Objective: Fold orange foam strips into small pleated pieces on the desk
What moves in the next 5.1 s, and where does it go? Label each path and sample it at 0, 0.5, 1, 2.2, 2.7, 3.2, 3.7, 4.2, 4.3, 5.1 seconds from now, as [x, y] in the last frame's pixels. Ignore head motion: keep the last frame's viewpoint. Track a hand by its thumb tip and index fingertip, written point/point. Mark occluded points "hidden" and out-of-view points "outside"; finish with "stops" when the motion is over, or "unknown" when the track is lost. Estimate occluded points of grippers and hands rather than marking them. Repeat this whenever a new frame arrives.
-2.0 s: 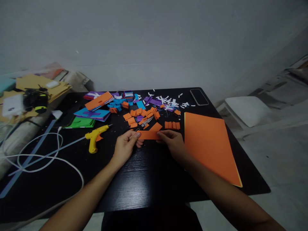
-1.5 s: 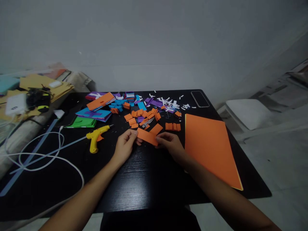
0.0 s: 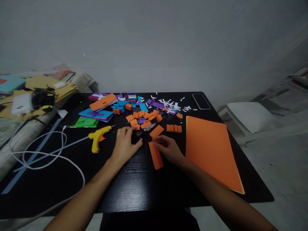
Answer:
long orange strip: [156, 155] [155, 154] [155, 154] [155, 154] [155, 158] [157, 159] [162, 161] [161, 159] [162, 159] [157, 158]
small folded orange piece: [136, 127] [136, 127] [136, 126] [140, 134] [149, 143] [148, 145] [149, 149] [149, 147] stops
left hand: [139, 138]/[137, 129] [142, 137]/[139, 131] [143, 138]/[140, 130] [138, 134]/[137, 133] [149, 146]/[147, 139] [150, 147]/[152, 141] [146, 142]/[145, 147] [137, 132]/[137, 133] [139, 134]/[137, 135] [149, 143]/[149, 142]
right hand: [154, 144]/[152, 141] [155, 143]/[152, 141] [156, 143]/[152, 140] [157, 143]/[152, 141] [150, 148]/[150, 143] [150, 148]/[151, 146] [150, 150]/[150, 148] [151, 147]/[152, 146] [151, 147]/[152, 145] [151, 146]/[153, 142]

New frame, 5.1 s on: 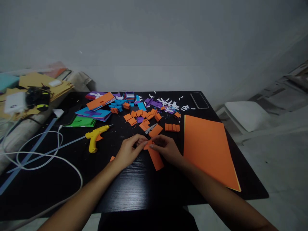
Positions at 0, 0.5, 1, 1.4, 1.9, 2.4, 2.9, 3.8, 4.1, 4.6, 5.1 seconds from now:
long orange strip: [155, 157] [153, 155] [148, 154] [148, 155] [149, 155] [151, 156] [154, 159] [149, 154] [147, 154] [147, 158] [147, 159]
left hand: [147, 142]/[147, 141] [148, 143]/[148, 141] [147, 144]/[146, 142] [148, 144]/[147, 142] [148, 144]/[146, 143] [147, 143]/[149, 140] [147, 145]/[147, 143] [148, 142]/[146, 138] [149, 141]/[149, 146] stops

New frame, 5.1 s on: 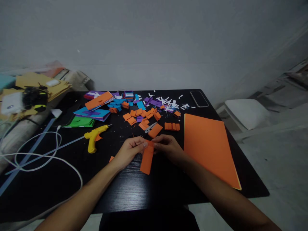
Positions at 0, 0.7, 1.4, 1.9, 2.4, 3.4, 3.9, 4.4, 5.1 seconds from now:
right hand: [153, 146]/[154, 143] [153, 146]/[153, 143] [152, 146]/[152, 142] [152, 145]/[152, 141] [152, 148]/[151, 140] [150, 153]/[151, 142] [150, 149]/[149, 140] [151, 145]/[152, 142] [150, 145]/[150, 142]

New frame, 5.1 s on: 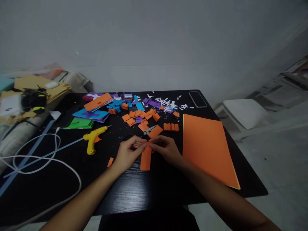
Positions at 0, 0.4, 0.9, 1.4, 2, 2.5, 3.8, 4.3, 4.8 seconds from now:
right hand: [149, 146]/[149, 143] [149, 146]/[149, 143] [149, 145]/[149, 143] [149, 145]/[149, 142] [148, 146]/[148, 143] [150, 148]/[148, 145] [148, 154]/[143, 146] [146, 150]/[149, 149] [148, 148]/[151, 144]

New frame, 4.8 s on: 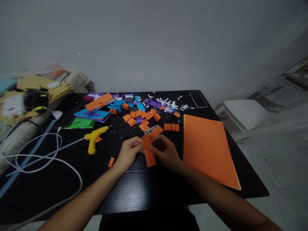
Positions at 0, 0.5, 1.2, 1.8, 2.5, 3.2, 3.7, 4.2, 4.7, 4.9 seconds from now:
long orange strip: [150, 156] [152, 155] [150, 151] [148, 149] [148, 148] [151, 143] stops
small folded orange piece: [147, 142] [148, 141] [130, 130] stops
left hand: [148, 145]/[146, 147] [146, 142]/[147, 145] [147, 146]/[151, 143] [146, 144]/[148, 144] [146, 145]/[146, 144] [145, 142]/[145, 143] [145, 142]/[146, 143] [144, 140]/[143, 139] [149, 144]/[144, 142] [149, 144]/[148, 140]
right hand: [148, 148]/[152, 144] [149, 147]/[151, 141] [148, 149]/[147, 145] [149, 148]/[149, 145] [151, 144]/[154, 138] [152, 142]/[150, 138] [152, 143]/[151, 137] [151, 144]/[151, 141] [154, 141]/[156, 135] [151, 144]/[155, 136]

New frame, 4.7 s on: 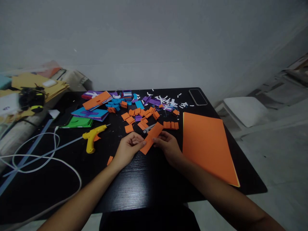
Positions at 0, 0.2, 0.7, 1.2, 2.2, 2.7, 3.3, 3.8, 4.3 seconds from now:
long orange strip: [151, 139] [150, 140] [150, 144] [146, 136] [148, 144] [147, 147] [147, 148] [147, 149] [147, 150]
right hand: [152, 139]/[155, 133] [150, 142]/[154, 134] [150, 142]/[150, 140] [149, 144]/[151, 143] [150, 142]/[151, 138] [149, 144]/[148, 140] [150, 143]/[149, 140] stops

